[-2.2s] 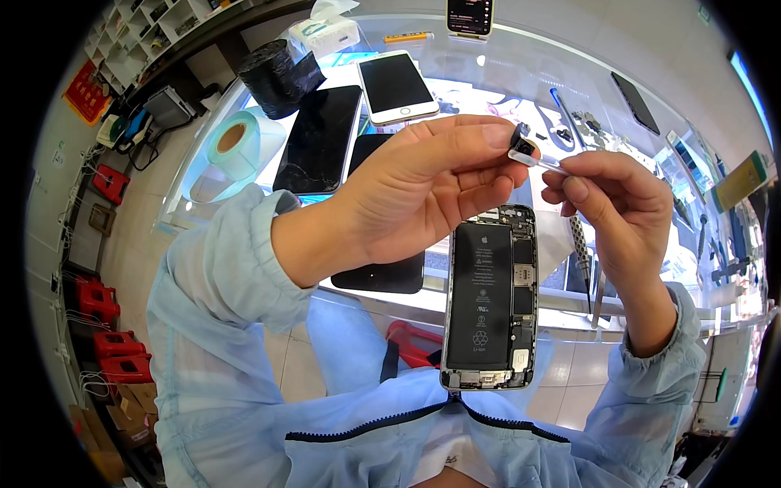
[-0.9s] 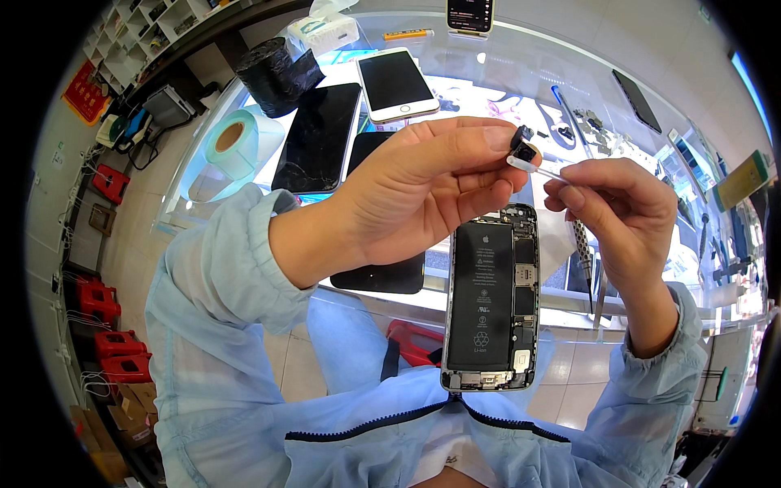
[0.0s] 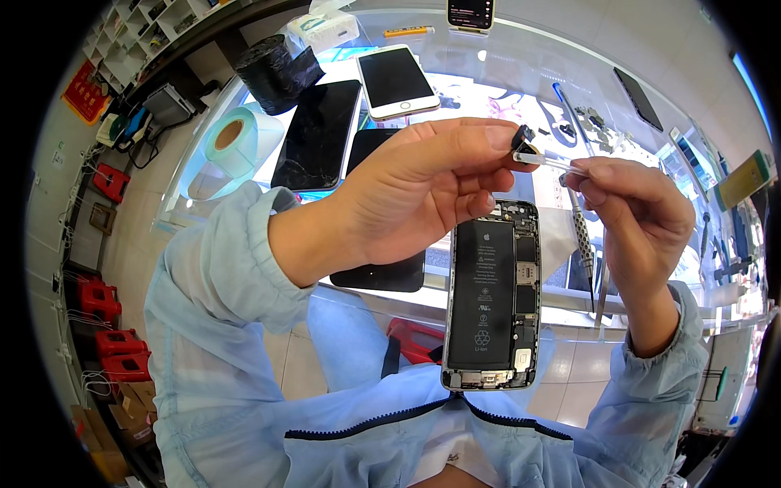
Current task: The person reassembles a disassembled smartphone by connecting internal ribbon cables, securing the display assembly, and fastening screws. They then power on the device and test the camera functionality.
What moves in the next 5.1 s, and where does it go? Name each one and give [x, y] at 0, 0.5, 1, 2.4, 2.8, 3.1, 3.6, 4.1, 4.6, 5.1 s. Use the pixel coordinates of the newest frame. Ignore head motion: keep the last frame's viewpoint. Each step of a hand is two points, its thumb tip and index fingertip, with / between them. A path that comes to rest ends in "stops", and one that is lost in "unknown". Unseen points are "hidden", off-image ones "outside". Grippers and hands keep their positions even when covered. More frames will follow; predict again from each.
small black camera module: [524, 140] [523, 146] [522, 150] [503, 165] [505, 168] [508, 169] [510, 174] [508, 176] [508, 184] [527, 201]
white cleaning swab: [553, 163] [551, 161] [546, 174] [548, 202] [546, 202] [544, 204] [536, 200] [565, 176] [599, 167] [568, 177]
left hand: [480, 128]/[515, 132] [482, 120]/[516, 127] [482, 124]/[513, 138] [459, 130]/[496, 144] [464, 130]/[499, 146] [467, 143]/[499, 147] [471, 147]/[500, 149] [475, 152]/[502, 155] [477, 161]/[505, 164] [508, 202]/[522, 189]
right hand: [589, 196]/[590, 174] [578, 188]/[577, 169] [579, 194]/[576, 181] [581, 201]/[569, 195] [577, 200]/[565, 194] [575, 202]/[562, 196] [562, 197]/[546, 188] [594, 171]/[583, 150] [624, 160]/[615, 114] [574, 184]/[565, 170]

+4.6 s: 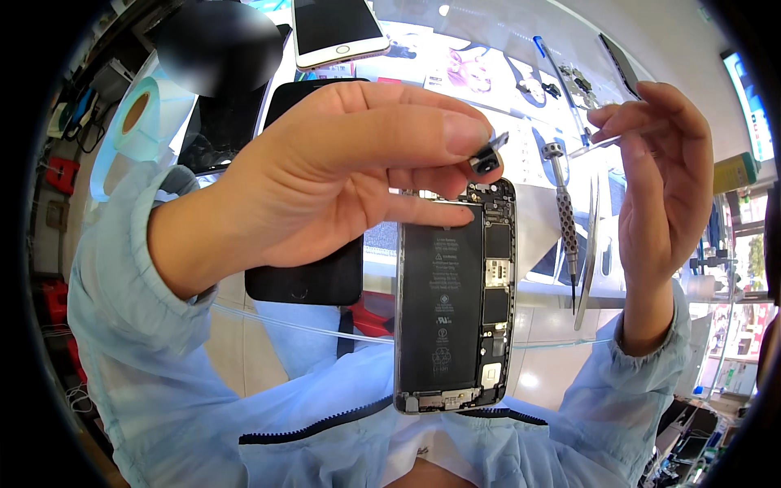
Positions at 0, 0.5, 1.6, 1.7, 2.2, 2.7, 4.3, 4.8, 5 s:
small black camera module: [486, 159] [502, 175] [517, 188] [516, 185] [522, 185] [503, 177] hidden [502, 181] [503, 182]
white cleaning swab: [604, 144] [559, 149] hidden hidden hidden hidden hidden hidden hidden
left hand: [441, 123]/[481, 127] [476, 175]/[498, 161] [505, 188]/[518, 151] [507, 178]/[515, 141] [506, 186]/[514, 146] [485, 178]/[506, 158] [439, 179]/[475, 174] [436, 183]/[469, 177] [434, 183]/[471, 176]
right hand: [637, 142]/[635, 83] [564, 159]/[557, 141] [538, 197]/[543, 185] [538, 195]/[546, 181] [542, 190]/[555, 172] [540, 184]/[536, 171] [529, 197]/[511, 183] [541, 204]/[523, 199] [537, 208]/[521, 198]

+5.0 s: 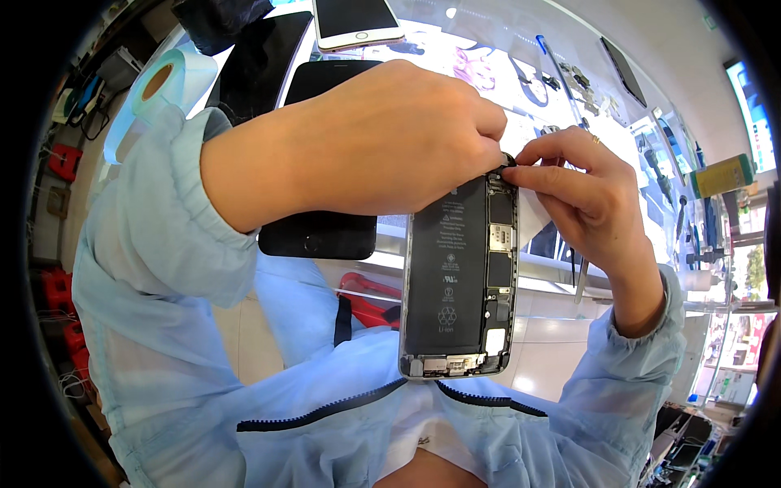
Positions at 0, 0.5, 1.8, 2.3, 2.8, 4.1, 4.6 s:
left hand: [443, 158]/[477, 154] [448, 173]/[477, 166] [441, 164]/[492, 162] [442, 148]/[493, 151] [335, 106]/[321, 85] [503, 142]/[496, 120] [507, 137]/[499, 117]
right hand: [538, 187]/[523, 175] [537, 190]/[523, 175] [550, 171]/[534, 158] [545, 179]/[521, 163] [555, 147]/[539, 129] [532, 161]/[542, 147] [530, 155]/[532, 142]

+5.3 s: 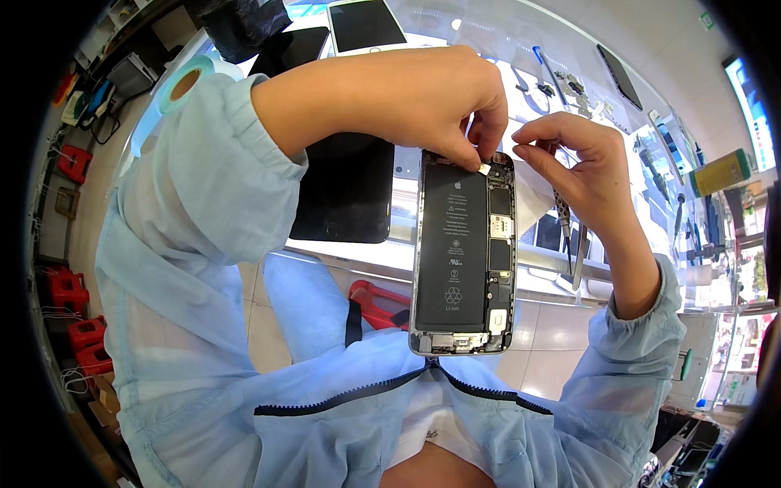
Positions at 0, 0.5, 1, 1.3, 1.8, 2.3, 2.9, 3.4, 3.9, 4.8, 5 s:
small silver metal bracket: [484, 168] [504, 145] [533, 118] [527, 134] [528, 141] [530, 146] [528, 125] [526, 138] [510, 155] [501, 162] [501, 159]
left hand: [470, 161]/[473, 149] [489, 152]/[482, 143] [533, 125]/[522, 126] [529, 135]/[517, 138] [527, 136]/[517, 140] [528, 136]/[531, 124] [526, 129]/[530, 117] [520, 140]/[525, 125] [473, 133]/[479, 117] [472, 140]/[479, 128] [472, 140]/[480, 130]
right hand: [523, 150]/[524, 139] [525, 152]/[525, 138] [533, 144]/[539, 111] [528, 150]/[532, 118] [528, 154]/[532, 124] [535, 162]/[530, 132] [539, 139]/[543, 125] [539, 149]/[543, 137] [523, 164]/[527, 158] [519, 172]/[518, 162] [520, 171]/[518, 161]

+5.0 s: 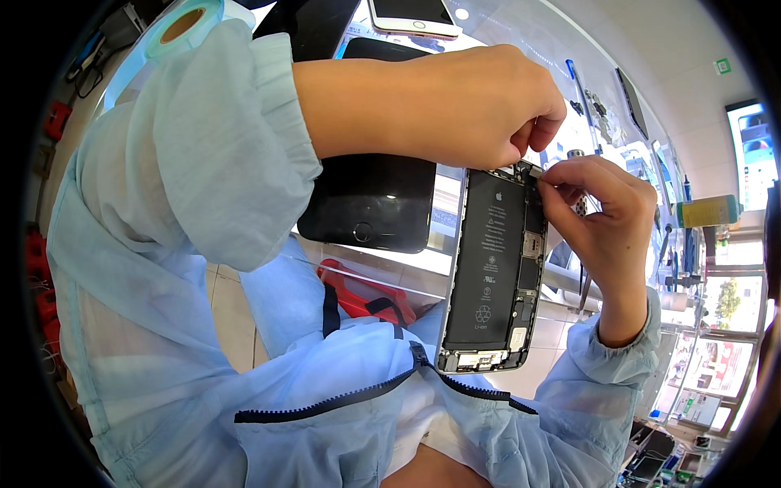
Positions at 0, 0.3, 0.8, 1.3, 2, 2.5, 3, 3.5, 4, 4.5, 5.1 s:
left hand: [513, 147]/[524, 139] [513, 146]/[523, 139] [514, 150]/[522, 144] [507, 157]/[528, 160] [493, 165]/[523, 166] [483, 162]/[521, 169] [482, 161]/[525, 170] [473, 156]/[525, 169] [485, 157]/[527, 166] [488, 159]/[525, 166] [473, 156]/[525, 166]
right hand: [552, 187]/[554, 178] [552, 184]/[554, 177] [553, 184]/[557, 177] [552, 184]/[555, 174] [566, 192]/[559, 182] [610, 177]/[603, 154] [658, 186]/[649, 168] [671, 191]/[669, 174] [691, 288]/[695, 283] [663, 266]/[664, 267] [664, 227]/[667, 219]

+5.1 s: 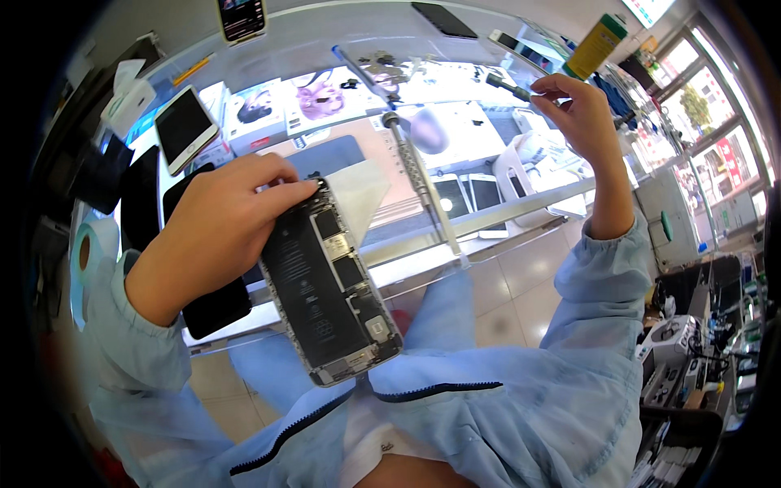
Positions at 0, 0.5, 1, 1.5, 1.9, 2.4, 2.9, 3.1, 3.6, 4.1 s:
silver precision screwdriver with dimpled grip: [414, 171] [414, 171] [469, 156] [467, 116] [301, 80] [315, 112] [319, 110] [306, 109] [290, 115] [314, 111]
silver metal tweezers: [442, 213] [442, 213] [497, 175] [506, 150] hidden hidden hidden hidden hidden hidden
left hand: [266, 213]/[303, 188] [281, 214]/[309, 190] [279, 211]/[307, 189] [280, 214]/[306, 191] [286, 215]/[314, 187] stops
right hand: [536, 100]/[534, 90] [399, 153]/[416, 131] [461, 147]/[468, 139] [473, 111]/[476, 101] [339, 84]/[328, 5] [345, 112]/outside [338, 119]/outside [326, 114]/outside [306, 131]/outside [290, 104]/outside

